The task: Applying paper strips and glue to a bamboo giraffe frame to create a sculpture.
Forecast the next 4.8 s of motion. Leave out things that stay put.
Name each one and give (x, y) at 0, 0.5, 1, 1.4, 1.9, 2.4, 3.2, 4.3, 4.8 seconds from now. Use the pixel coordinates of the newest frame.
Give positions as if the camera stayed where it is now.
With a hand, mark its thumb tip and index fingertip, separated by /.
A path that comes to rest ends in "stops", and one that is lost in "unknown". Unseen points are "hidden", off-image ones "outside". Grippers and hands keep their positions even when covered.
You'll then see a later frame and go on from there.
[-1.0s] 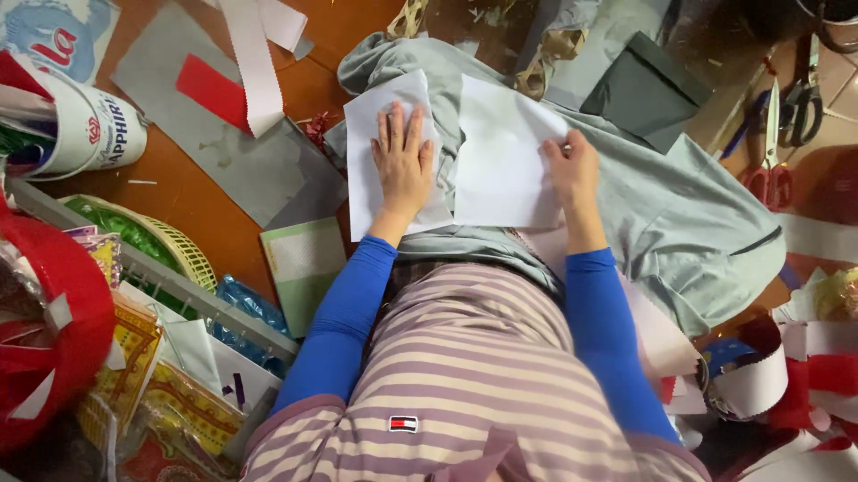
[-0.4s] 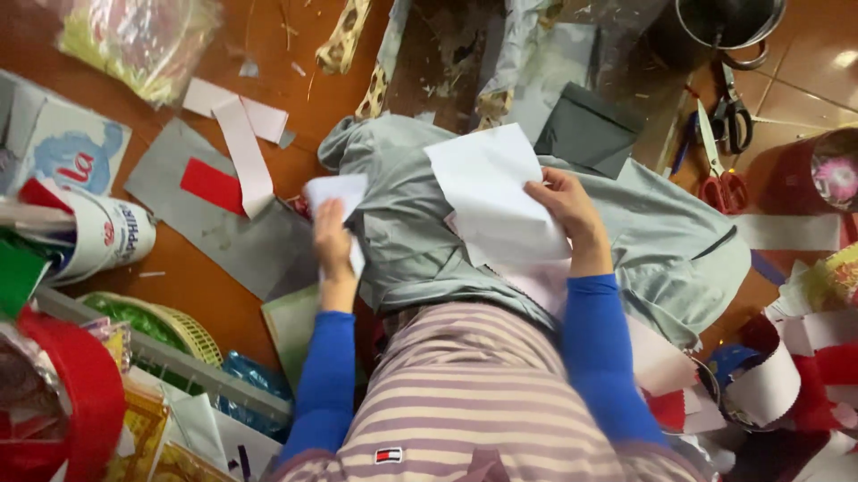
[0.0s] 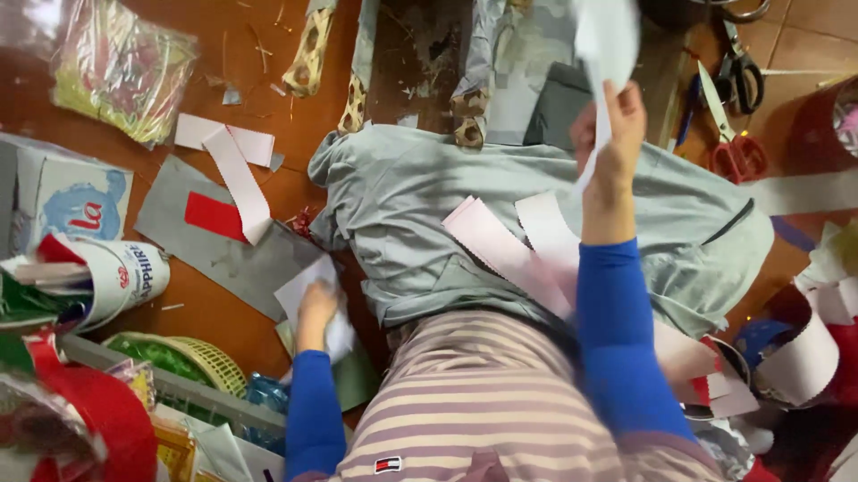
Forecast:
white paper sheet: (314, 303) (295, 316) stops
white paper sheet: (605, 67) (486, 63) (496, 77) (480, 108) (457, 113) (466, 95) (482, 78) (488, 61) (478, 65)
left hand: (330, 286)/(317, 277) (423, 48)/(423, 20) (501, 0)/(478, 6) (478, 21)/(479, 17) outside/(483, 11) outside/(478, 9) (492, 84)/(466, 49) (484, 84)/(494, 91) (482, 92)/(484, 95)
right hand: (599, 87)/(597, 96) (518, 91)/(519, 101) (518, 85)/(556, 59) (465, 15)/outside (467, 18)/outside (478, 4)/outside (487, 11)/(530, 4) (492, 107)/(491, 92) (475, 153)/(468, 133)

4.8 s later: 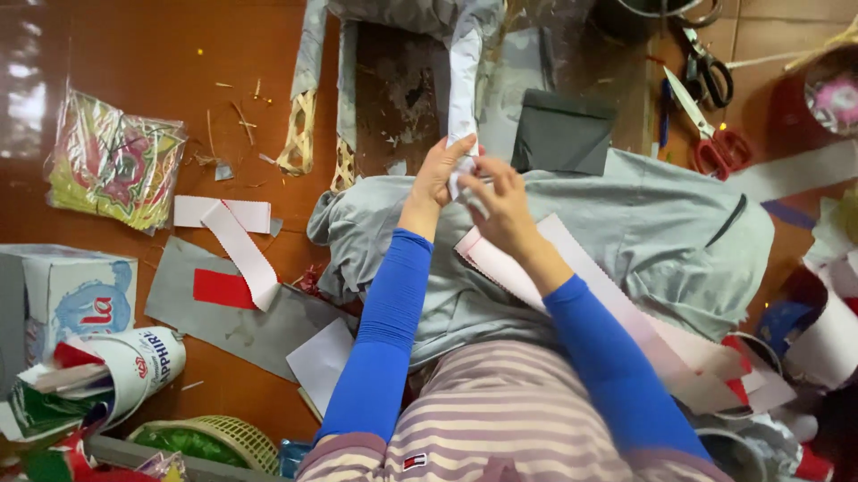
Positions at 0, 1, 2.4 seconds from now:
white paper sheet: (463, 114) (447, 110) (458, 91)
left hand: (470, 136)/(473, 136) (455, 128)/(474, 132) (468, 121)/(475, 109)
right hand: (472, 196)/(464, 179) (450, 160)/(453, 152) (567, 124)/(596, 86)

